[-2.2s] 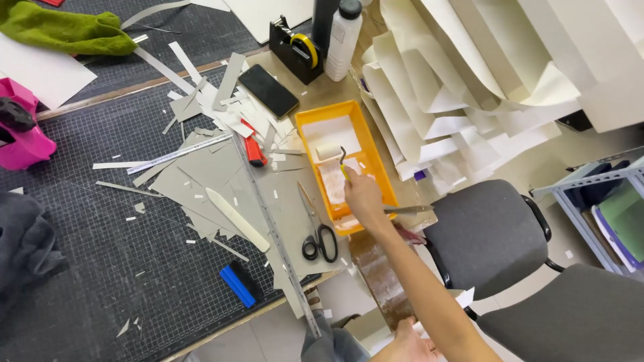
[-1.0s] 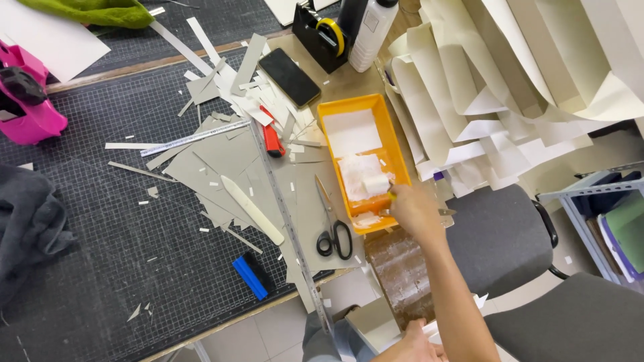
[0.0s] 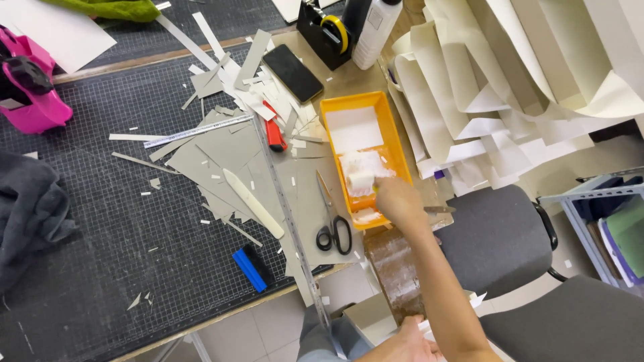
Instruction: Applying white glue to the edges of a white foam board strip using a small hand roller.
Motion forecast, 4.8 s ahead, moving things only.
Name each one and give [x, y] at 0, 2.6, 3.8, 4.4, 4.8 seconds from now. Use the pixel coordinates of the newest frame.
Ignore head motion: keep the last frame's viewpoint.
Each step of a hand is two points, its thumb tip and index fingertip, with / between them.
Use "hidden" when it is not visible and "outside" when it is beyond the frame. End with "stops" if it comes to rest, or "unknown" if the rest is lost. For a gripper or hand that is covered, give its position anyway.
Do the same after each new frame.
small glue roller with yellow handle: [374, 187] [443, 297] [456, 317] [413, 347] [505, 289]
white paper-covered board piece: [408, 322] [433, 329] [408, 305] [412, 308] [410, 311]
left hand: [424, 316]/[450, 335] [447, 307]/[447, 312] [419, 298]/[408, 296] [422, 300]/[412, 299] [420, 304]/[412, 303]
right hand: [383, 195]/[373, 190] [468, 316]/[456, 308] [485, 315]/[464, 315] [440, 342]/[418, 341] [536, 287]/[512, 287]

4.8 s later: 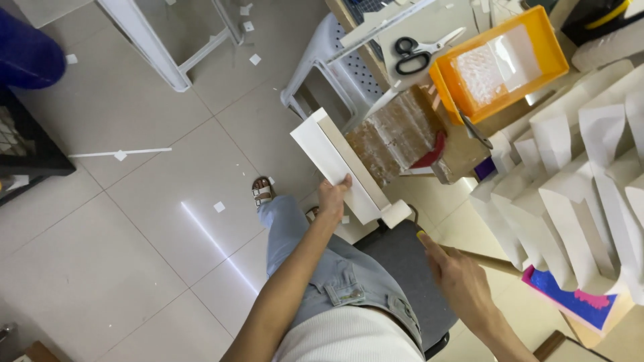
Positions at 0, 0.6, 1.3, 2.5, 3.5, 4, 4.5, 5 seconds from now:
small glue roller with yellow handle: [416, 227] [401, 207] [384, 182] [423, 179] [370, 169] [343, 133] [361, 159] [409, 222]
white paper-covered board piece: [340, 168] [341, 168] [342, 164] [346, 155] [344, 173] [344, 175] [344, 170] [344, 170]
left hand: [352, 174]/[346, 171] [354, 173]/[346, 170] [355, 173]/[348, 171] [327, 147]/[333, 155] [350, 172]/[343, 170] [353, 173]/[345, 169] [351, 174]/[343, 167] [347, 171]/[340, 165]
right hand: [431, 257]/[422, 231] [415, 230]/[407, 215] [398, 210]/[390, 191] [390, 211]/[400, 204] [381, 189]/[375, 175] [353, 157]/[347, 144] [370, 185]/[365, 167] [423, 251]/[416, 229]

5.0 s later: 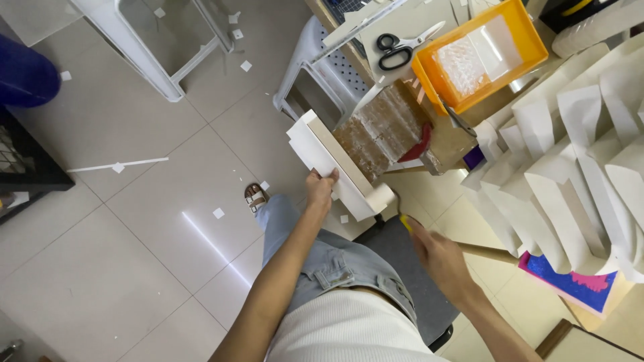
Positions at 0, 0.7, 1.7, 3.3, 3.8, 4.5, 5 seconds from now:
small glue roller with yellow handle: [399, 211] [404, 219] [414, 222] [445, 92] stops
white paper-covered board piece: [334, 166] [333, 165] [336, 167] [349, 187] [340, 175] [327, 159] [340, 158]
blue squeegee with black edge: outside outside outside hidden hidden [314, 158] [300, 146]
left hand: [338, 167]/[330, 162] [339, 165]/[329, 162] [339, 166]/[330, 163] [348, 158]/[362, 171] unknown
right hand: [414, 239]/[405, 217] [417, 245]/[408, 228] [428, 237]/[419, 225] unknown

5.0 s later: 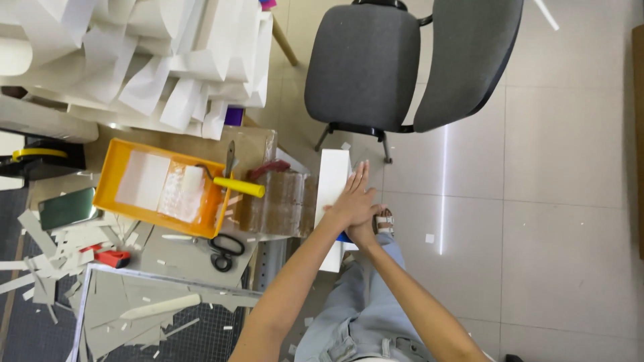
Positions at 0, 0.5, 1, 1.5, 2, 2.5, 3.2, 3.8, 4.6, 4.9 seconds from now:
blue squeegee with black edge: [345, 237] [374, 216] [339, 270] [354, 142] [356, 201] [353, 204] [355, 137] [346, 171] [343, 201] [345, 202]
left hand: [387, 206]/[375, 191] [348, 208]/[353, 186] [337, 210]/[340, 187] [336, 212]/[340, 189] [335, 210]/[335, 186] [331, 208]/[334, 185] [327, 211]/[330, 188] [329, 212]/[330, 189] [329, 211]/[329, 190] [346, 275]/[338, 246]
right hand: [332, 219]/[340, 221] [371, 214]/[384, 193] [342, 274]/[334, 261] [352, 148]/[360, 129] [357, 207]/[356, 189] [356, 211]/[354, 195] [354, 142]/[364, 124] [352, 177]/[348, 160] [353, 203]/[345, 190] [352, 208]/[347, 190]

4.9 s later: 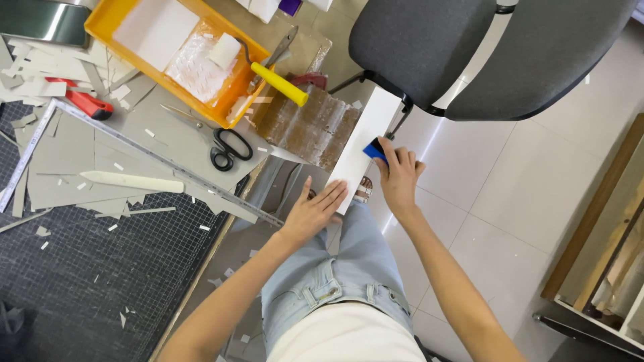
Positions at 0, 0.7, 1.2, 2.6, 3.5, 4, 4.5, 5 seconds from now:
white paper-covered board piece: [362, 150] [378, 122] [378, 122] [374, 122] stops
blue squeegee with black edge: [376, 150] [378, 140] [365, 156] [355, 172] [370, 130] [356, 149] [346, 176] [353, 164]
left hand: [342, 221]/[349, 191] [358, 188]/[349, 151] [356, 184]/[341, 149] [353, 184]/[331, 148] [357, 187]/[328, 147] [356, 186]/[333, 150] [358, 185]/[323, 149] [358, 186]/[330, 148]
right hand: [377, 159]/[380, 139] [384, 148]/[383, 131] [370, 164]/[367, 146] [364, 180]/[357, 165] [375, 132]/[365, 124] [359, 147]/[351, 146] [349, 173]/[338, 174] [365, 170]/[356, 154]

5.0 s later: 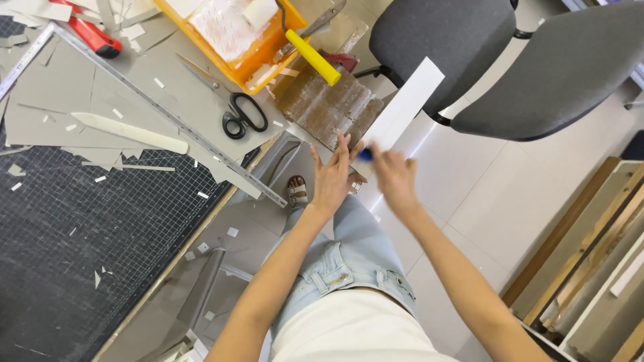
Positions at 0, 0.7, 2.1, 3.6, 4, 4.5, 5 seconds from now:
white paper-covered board piece: [395, 117] [396, 117] [399, 117] [353, 166] stops
blue squeegee with black edge: [366, 155] [368, 157] [363, 158] [362, 194] [371, 189] [395, 145] [386, 156]
left hand: [367, 178]/[349, 134] [367, 177]/[343, 132] [365, 176]/[347, 135] [391, 130]/[396, 119] [390, 124]/[399, 116] [389, 120]/[402, 120] [386, 117]/[399, 119]
right hand: [377, 163]/[371, 144] [375, 164]/[374, 145] [375, 175]/[364, 150] [377, 183]/[372, 175] [366, 193]/[356, 189] [390, 145]/[382, 143] [385, 160]/[378, 159]

